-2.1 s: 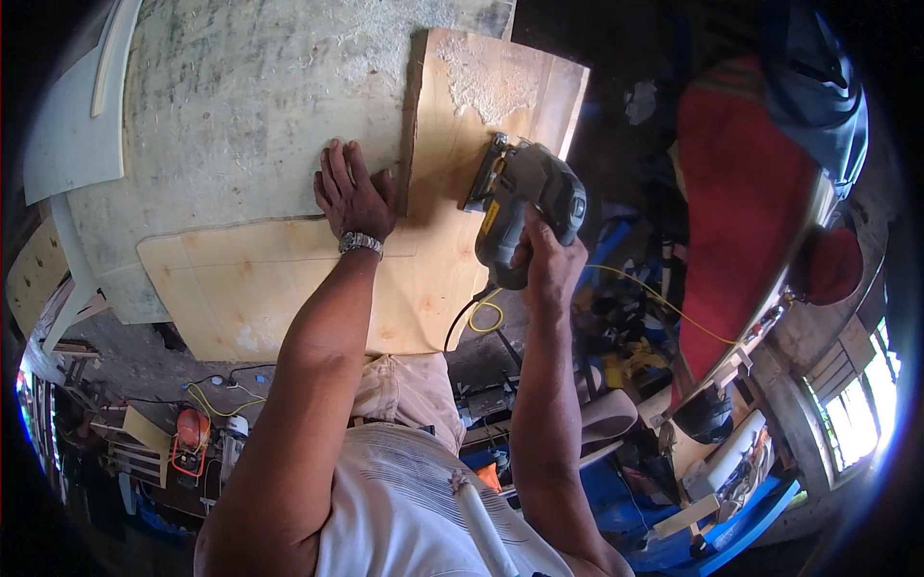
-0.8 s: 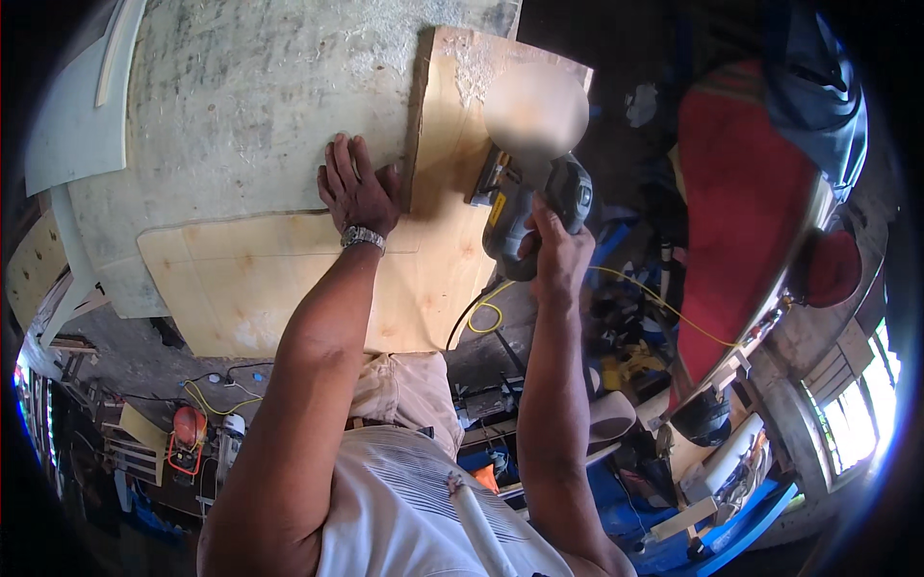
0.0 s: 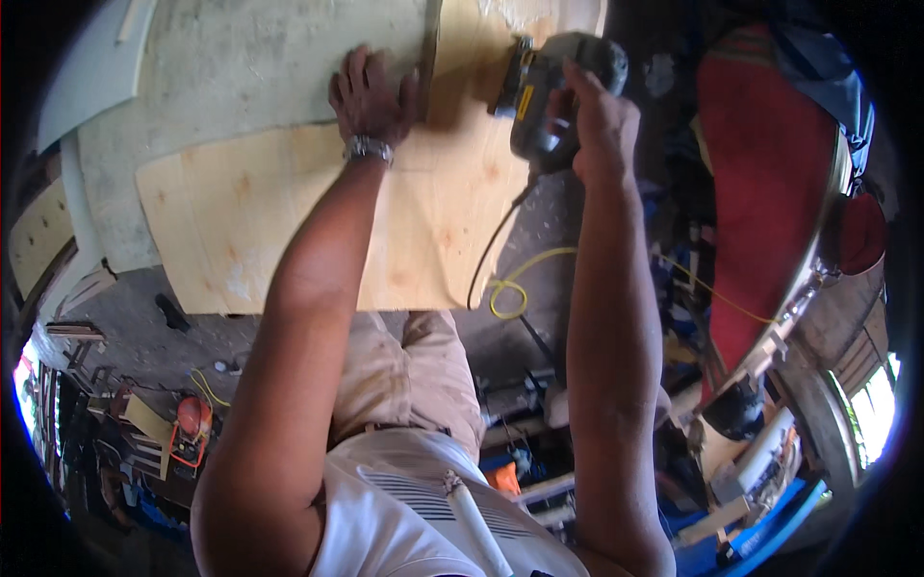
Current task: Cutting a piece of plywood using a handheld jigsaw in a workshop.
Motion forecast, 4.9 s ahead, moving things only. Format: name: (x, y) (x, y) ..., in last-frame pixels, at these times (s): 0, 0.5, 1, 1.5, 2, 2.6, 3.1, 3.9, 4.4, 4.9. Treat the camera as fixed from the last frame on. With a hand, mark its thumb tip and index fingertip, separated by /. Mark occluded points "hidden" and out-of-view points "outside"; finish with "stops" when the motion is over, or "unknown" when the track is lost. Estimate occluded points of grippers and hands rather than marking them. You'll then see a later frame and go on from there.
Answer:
grey and yellow corded jigsaw: (557, 95) (561, 95) (563, 94) (560, 89) (565, 90) (565, 84) (566, 83) (567, 81) stops
left hand: (410, 80)/(379, 55) (467, 11)/outside outside outside outside outside stops
right hand: (568, 65)/(561, 81) (557, 80)/(554, 98) (553, 93)/(553, 116) (557, 111)/(561, 132) (563, 109)/(566, 128) (569, 98)/(568, 126) (569, 96)/(569, 122) (571, 93)/(573, 120) stops

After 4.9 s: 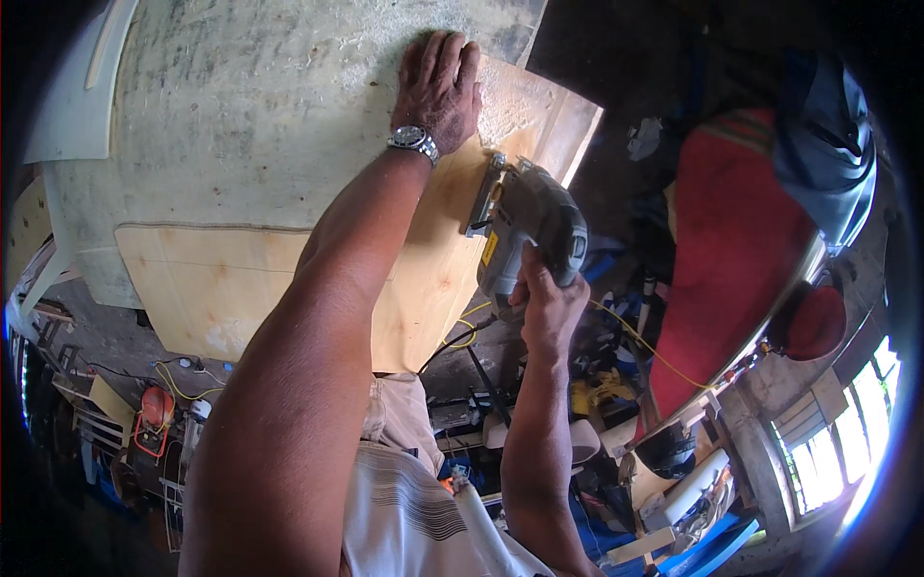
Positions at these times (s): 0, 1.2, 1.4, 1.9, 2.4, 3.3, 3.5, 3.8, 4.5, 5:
grey and yellow corded jigsaw: (530, 226) (532, 221) (534, 222) (535, 220) (536, 218) (536, 213) (526, 229) (502, 265) (483, 257) (489, 263)
right hand: (529, 247)/(525, 271) (534, 239)/(529, 260) (536, 238)/(530, 260) (537, 233)/(532, 258) (539, 231)/(532, 256) (537, 227)/(531, 247) (524, 244)/(517, 258) (497, 294)/(496, 298) (480, 302)/(482, 302) (484, 299)/(490, 302)

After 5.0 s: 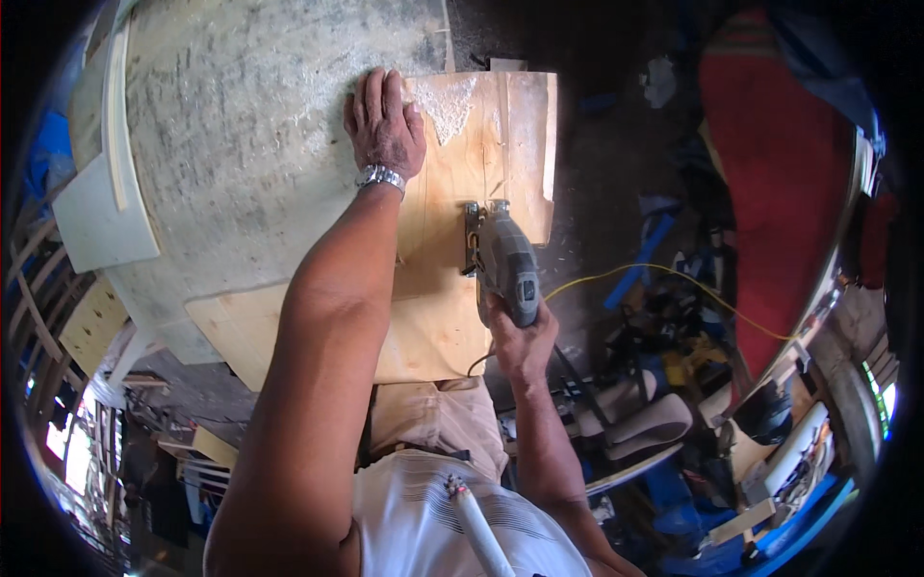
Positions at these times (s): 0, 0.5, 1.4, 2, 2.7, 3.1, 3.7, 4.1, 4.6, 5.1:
grey and yellow corded jigsaw: (505, 261) (511, 263) (519, 243) (514, 254) (514, 254) (519, 253) (521, 247) (519, 243) (520, 237) (520, 221)
right hand: (492, 299)/(504, 300) (500, 298)/(509, 298) (501, 272)/(506, 275) (549, 319)/(547, 298) (536, 364)/(551, 344) (498, 301)/(519, 284) (505, 287)/(516, 289) (507, 281)/(518, 283) (507, 273)/(517, 275) (506, 250)/(515, 260)

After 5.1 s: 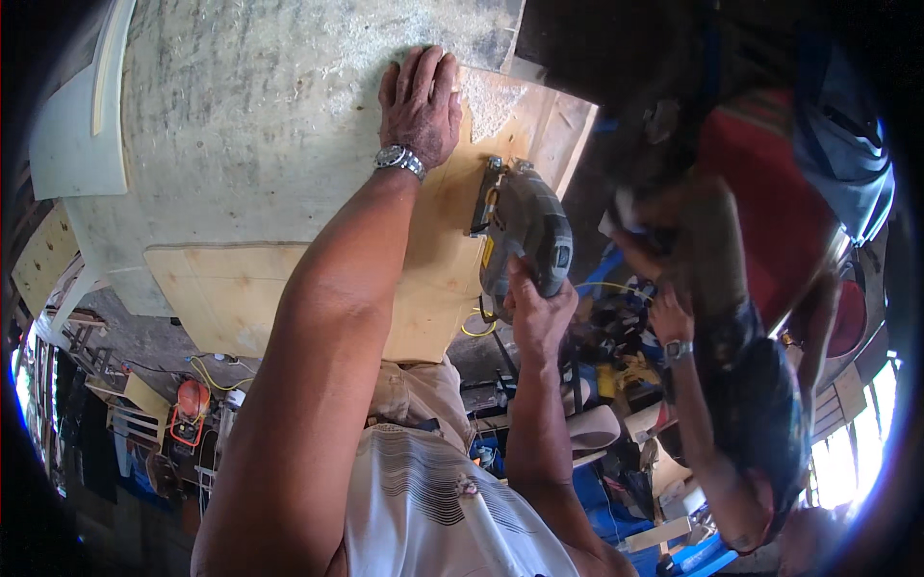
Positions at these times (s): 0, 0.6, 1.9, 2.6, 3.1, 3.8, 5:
grey and yellow corded jigsaw: (525, 231) (533, 219) (538, 212) (538, 212) (540, 209) stops
right hand: (515, 259)/(518, 269) (519, 253)/(523, 266) (523, 244)/(527, 258) (525, 239)/(526, 253) (524, 236)/(529, 251) (518, 240)/(523, 250) (525, 228)/(532, 239)

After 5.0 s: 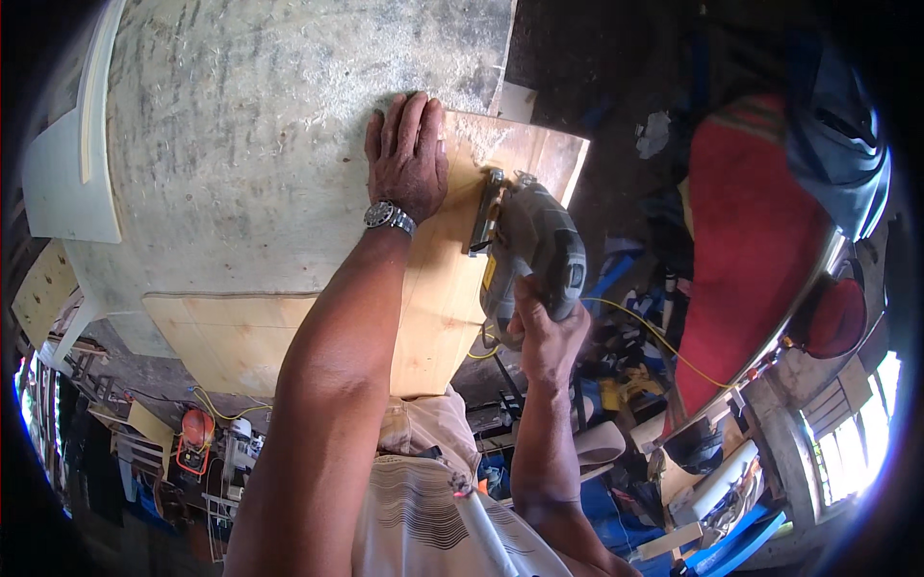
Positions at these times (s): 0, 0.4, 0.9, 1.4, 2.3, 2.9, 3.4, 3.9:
grey and yellow corded jigsaw: (533, 251) (535, 249) (538, 247) (538, 241) (541, 234) (543, 232) (544, 229) (547, 225)
right hand: (518, 282)/(525, 290) (525, 281)/(526, 285) (525, 279)/(531, 284) (526, 274)/(532, 280) (532, 267)/(533, 276) (534, 263)/(536, 274) (536, 258)/(538, 269) (538, 257)/(541, 268)

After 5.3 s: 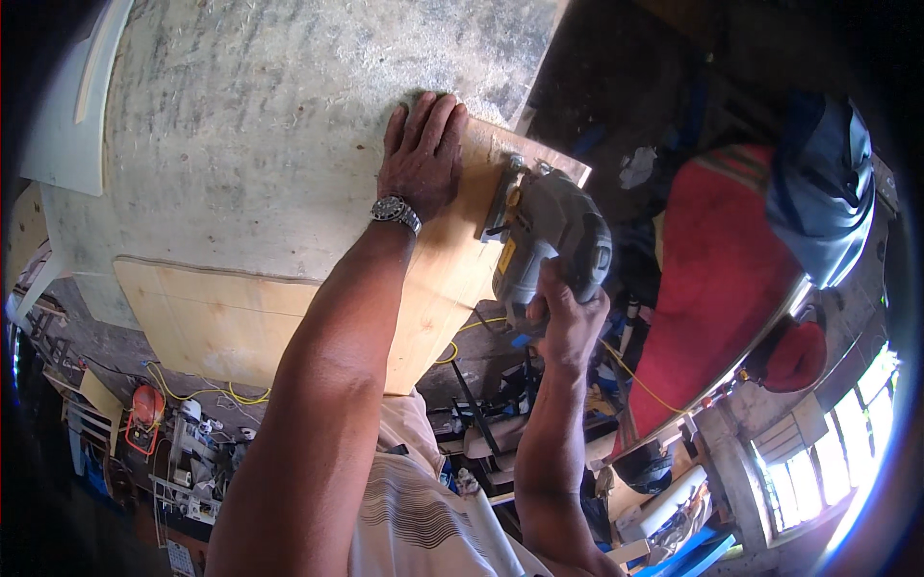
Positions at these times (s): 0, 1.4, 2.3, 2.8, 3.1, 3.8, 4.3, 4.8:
grey and yellow corded jigsaw: (552, 239) (545, 247) (590, 207) (582, 200) (586, 196) (545, 234) stops
left hand: (453, 151)/(460, 107) (457, 141)/(464, 99) (280, 242)/(251, 226) (283, 254)/(249, 236) (285, 252)/(249, 233) (272, 255)/(240, 242) stops
right hand: (548, 263)/(546, 273) (553, 246)/(547, 252) (633, 192)/(621, 184) (608, 178)/(607, 193) (615, 176)/(615, 193) (613, 215)/(589, 187) (629, 219)/(577, 221) (623, 221)/(572, 227)

